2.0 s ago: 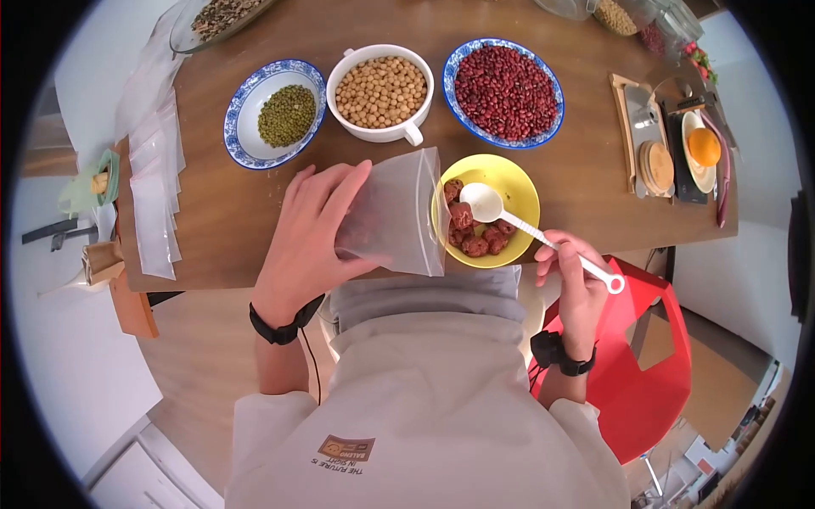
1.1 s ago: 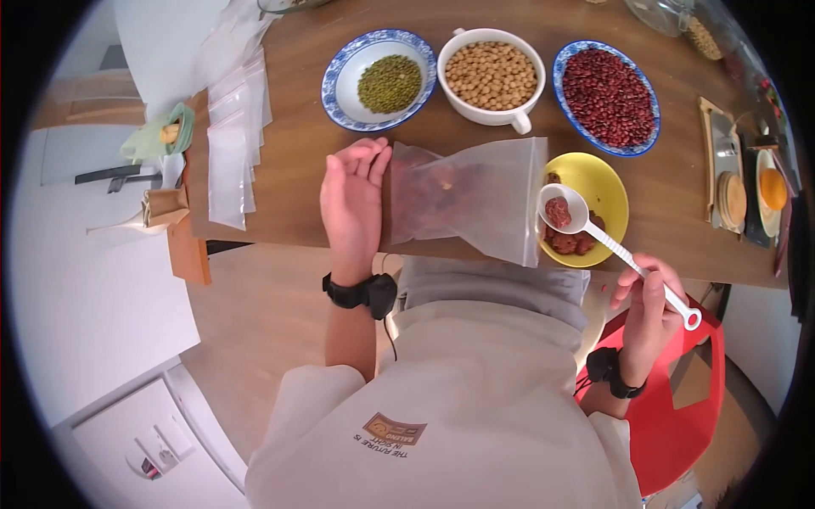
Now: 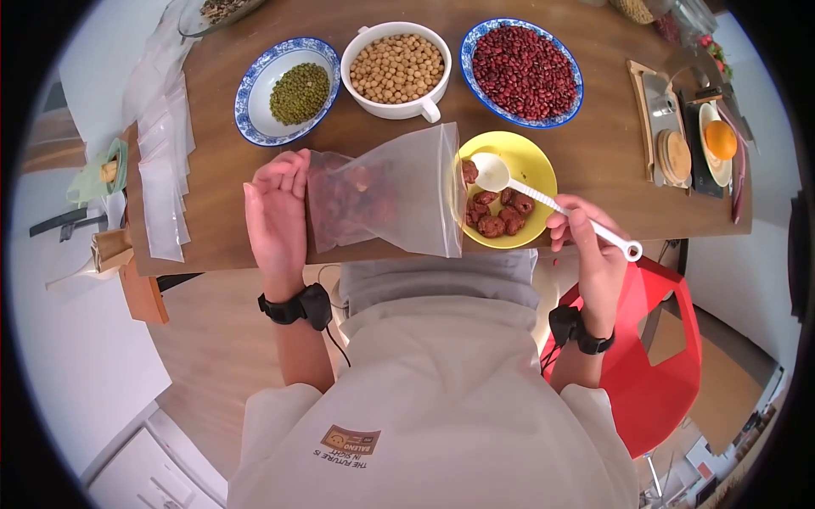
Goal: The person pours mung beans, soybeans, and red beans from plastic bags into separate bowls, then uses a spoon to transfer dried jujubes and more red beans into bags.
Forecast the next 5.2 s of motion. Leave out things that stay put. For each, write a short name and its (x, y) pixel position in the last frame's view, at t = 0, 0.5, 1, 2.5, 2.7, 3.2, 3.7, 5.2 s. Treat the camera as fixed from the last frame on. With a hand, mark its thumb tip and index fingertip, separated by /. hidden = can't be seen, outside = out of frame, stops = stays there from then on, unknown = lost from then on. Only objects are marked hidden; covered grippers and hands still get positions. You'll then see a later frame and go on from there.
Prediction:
white plastic spoon: (550, 202) (537, 208) (568, 213) (540, 197) (539, 196) (520, 227) (540, 236) (535, 218)
right hand: (576, 212)/(558, 199) (564, 219)/(548, 206) (609, 227)/(585, 214) (577, 203)/(555, 193) (570, 203)/(551, 193) (550, 255)/(538, 237) (555, 255)/(549, 243) (555, 230)/(545, 213)

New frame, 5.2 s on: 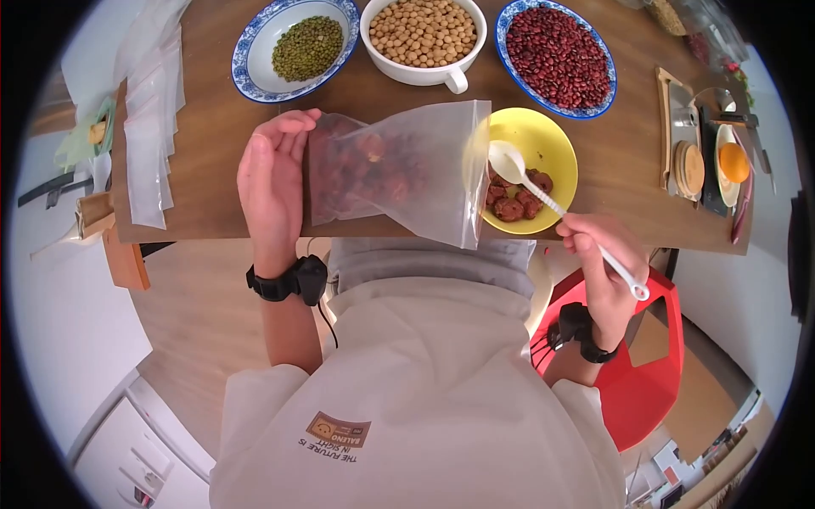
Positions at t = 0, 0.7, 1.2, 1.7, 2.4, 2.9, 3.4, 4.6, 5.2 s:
white plastic spoon: (560, 213) (593, 210) (573, 227) (568, 217) (593, 204) (554, 234) (557, 207) (592, 217) (580, 248)
right hand: (580, 228)/(571, 208) (633, 237)/(615, 216) (590, 267)/(586, 247) (574, 238)/(571, 222) (628, 222)/(606, 203) (569, 266)/(564, 244) (569, 226)/(561, 209) (636, 248)/(614, 222) (590, 295)/(585, 273)

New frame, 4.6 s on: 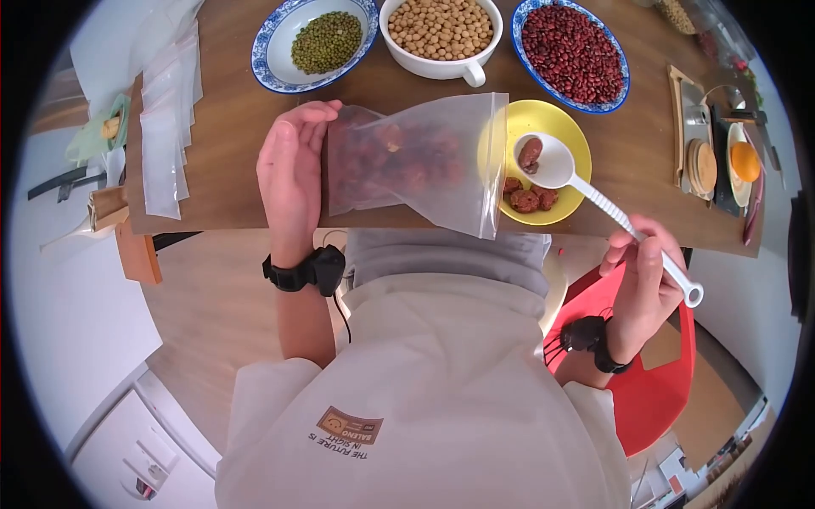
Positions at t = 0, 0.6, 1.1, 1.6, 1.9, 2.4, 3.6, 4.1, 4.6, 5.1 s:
white plastic spoon: (609, 209) (597, 238) (590, 226) (584, 231) (594, 222) (572, 201) (564, 221) (595, 217) (591, 226) (585, 206)
right hand: (652, 239)/(629, 214) (607, 286)/(603, 263) (592, 255)/(593, 235) (590, 255)/(590, 239) (595, 245)/(596, 226) (588, 213)/(577, 197) (583, 259)/(572, 237) (630, 245)/(611, 223) (598, 244)/(596, 228) (599, 218)/(588, 207)

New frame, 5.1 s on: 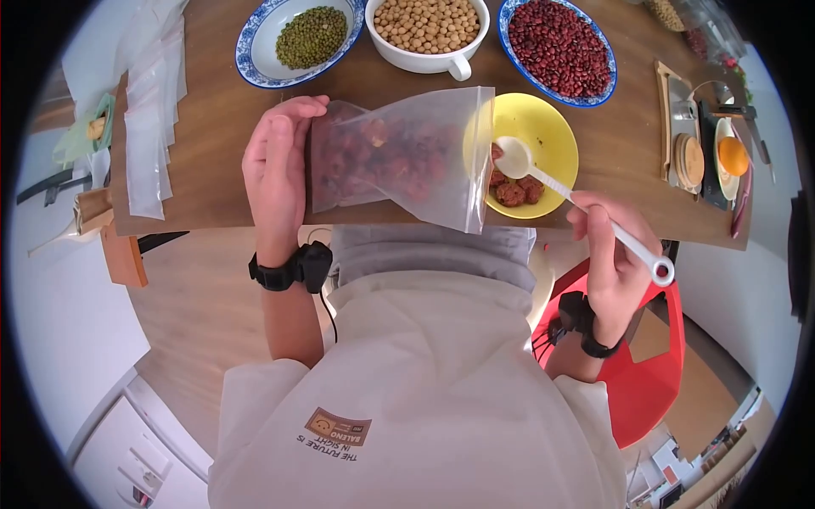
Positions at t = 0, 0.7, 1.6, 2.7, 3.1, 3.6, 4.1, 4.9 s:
white plastic spoon: (573, 199) (597, 203) (591, 265) (552, 205) (569, 206) (579, 208) (566, 219) (584, 190)
right hand: (587, 210)/(576, 199) (635, 234)/(617, 206) (608, 292)/(602, 274) (561, 225)/(558, 210) (598, 212)/(580, 203) (613, 237)/(595, 211) (566, 249)/(567, 223) (597, 206)/(594, 188)

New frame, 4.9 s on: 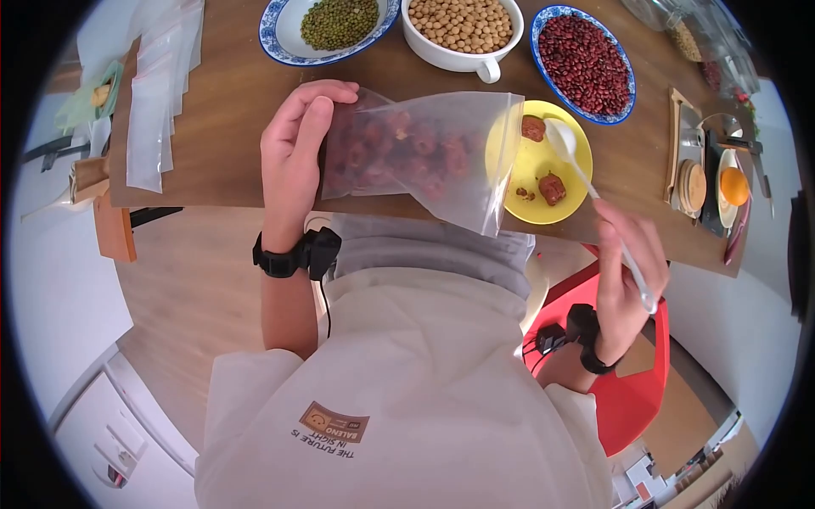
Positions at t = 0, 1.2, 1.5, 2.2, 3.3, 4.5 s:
white plastic spoon: (599, 204) (585, 225) (580, 220) (622, 239) (588, 195) (586, 203)
left hand: (318, 101)/(347, 98) (325, 99)/(348, 98) (327, 101)/(350, 99) (328, 100)/(352, 100) (325, 99)/(351, 99) (335, 103)/(355, 100)
right hand: (609, 220)/(608, 202) (586, 244)/(594, 223) (576, 244)/(582, 223) (623, 268)/(626, 255) (620, 201)/(599, 193) (603, 234)/(600, 208)

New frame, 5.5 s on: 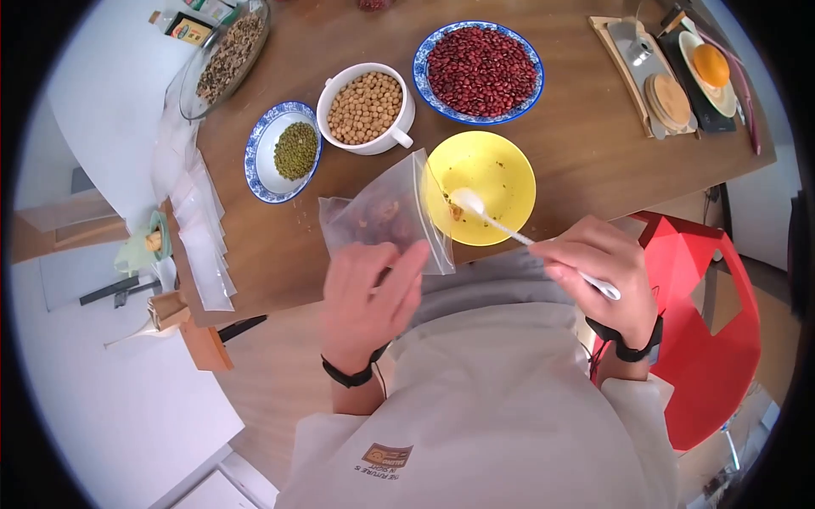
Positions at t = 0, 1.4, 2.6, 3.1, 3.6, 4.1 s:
clear zip bag of jujubes: (386, 219) (344, 226) (298, 241) (290, 244) (437, 213) (475, 244)
white plastic spoon: (525, 241) (527, 238) (604, 99) (599, 92) stops
yellow bowl: (479, 188) (479, 188) (585, 65) (579, 56) stops
left hand: (401, 272)/(411, 244) (326, 272)/(318, 266) (272, 277)/(261, 280) (259, 280)/(249, 284) (348, 276)/(334, 282) (381, 282)/(376, 281)
right hand: (551, 261)/(545, 245) (546, 268)/(554, 249) (614, 143)/(624, 117) (649, 158)/(665, 103) (557, 229)/(545, 177) (520, 251)/(485, 244)

